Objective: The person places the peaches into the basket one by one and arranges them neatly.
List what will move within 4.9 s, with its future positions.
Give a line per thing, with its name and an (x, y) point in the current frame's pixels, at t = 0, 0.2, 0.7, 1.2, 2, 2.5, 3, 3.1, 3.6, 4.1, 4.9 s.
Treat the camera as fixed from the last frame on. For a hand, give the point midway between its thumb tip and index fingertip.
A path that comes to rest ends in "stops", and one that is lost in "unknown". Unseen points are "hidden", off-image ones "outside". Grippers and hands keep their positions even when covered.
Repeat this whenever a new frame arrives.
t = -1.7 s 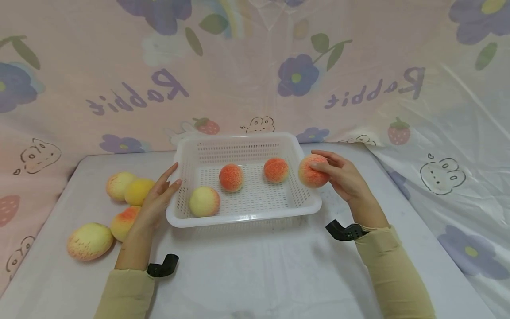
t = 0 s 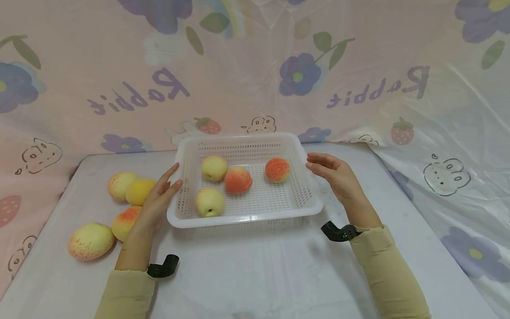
deep yellow peach with red blush: (126, 224) (126, 224) (126, 224) (126, 224) (126, 224) (126, 224) (126, 224) (126, 224) (126, 224) (126, 224) (140, 223)
left hand: (180, 172) (180, 172) (180, 172) (180, 172) (180, 172) (180, 172) (169, 173) (167, 174) (148, 182) (136, 195) (142, 211)

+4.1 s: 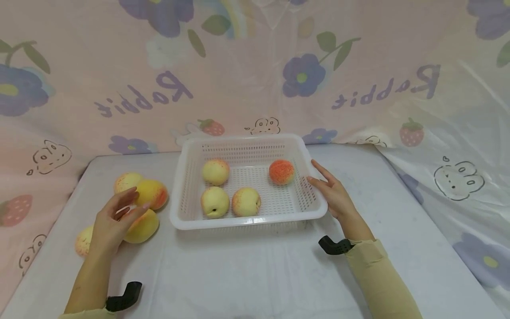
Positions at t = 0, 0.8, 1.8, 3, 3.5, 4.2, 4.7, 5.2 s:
deep yellow peach with red blush: (141, 225) (141, 224) (145, 223) (163, 188) (180, 175) (211, 160) (238, 178) (238, 178)
left hand: (140, 196) (146, 211) (151, 210) (171, 175) (190, 163) (220, 150) (215, 149) (207, 156)

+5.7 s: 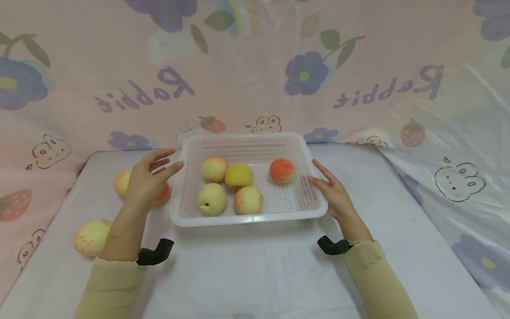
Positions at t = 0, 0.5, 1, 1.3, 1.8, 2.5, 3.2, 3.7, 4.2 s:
deep yellow peach with red tip: (158, 192) (158, 192) (158, 192) (154, 189) (156, 189) (158, 186) (156, 172) (167, 162) (186, 163)
left hand: (179, 155) (154, 162) (153, 173) (153, 175) (159, 181) (156, 179) (156, 164) (167, 158) (185, 160)

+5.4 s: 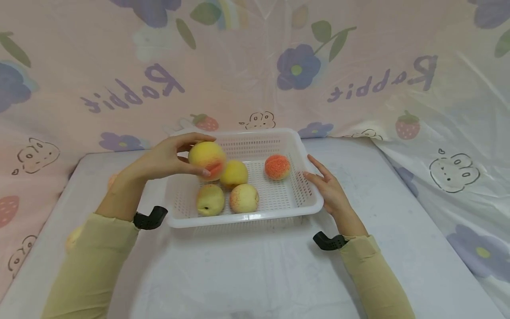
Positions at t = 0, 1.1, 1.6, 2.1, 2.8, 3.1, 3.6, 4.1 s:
deep yellow peach with red tip: (207, 159) (240, 152) (265, 197) stops
left hand: (212, 157) (244, 146) (245, 141) (233, 144) (203, 145) (184, 146) (163, 152) (145, 156)

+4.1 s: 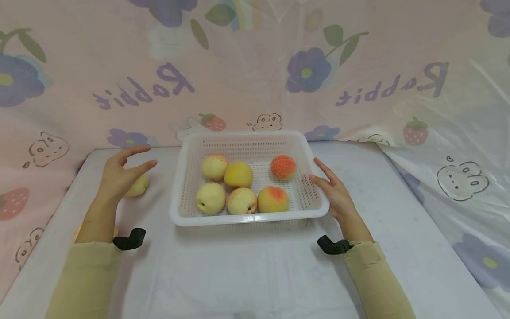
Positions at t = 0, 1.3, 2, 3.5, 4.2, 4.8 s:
pale speckled peach: (135, 184) (135, 184) (134, 181) (152, 158) (166, 157) (183, 159)
left hand: (153, 154) (128, 162) (130, 174) (151, 149) (168, 151) (187, 153)

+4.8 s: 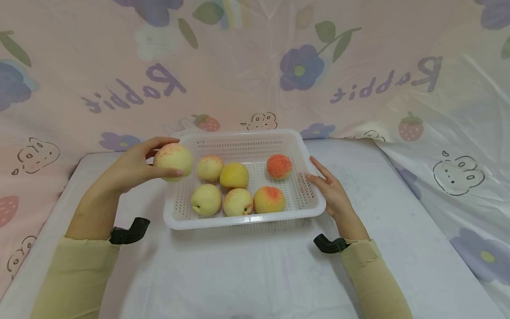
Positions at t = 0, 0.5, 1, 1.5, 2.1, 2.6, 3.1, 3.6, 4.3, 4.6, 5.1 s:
pale speckled peach: (173, 162) (190, 158) (203, 153) (218, 148) (237, 149) (244, 153) (257, 176) stops
left hand: (180, 155) (198, 153) (213, 149) (227, 145) (247, 145) (251, 145) (245, 146) (232, 146) (209, 150) (192, 151) (168, 157)

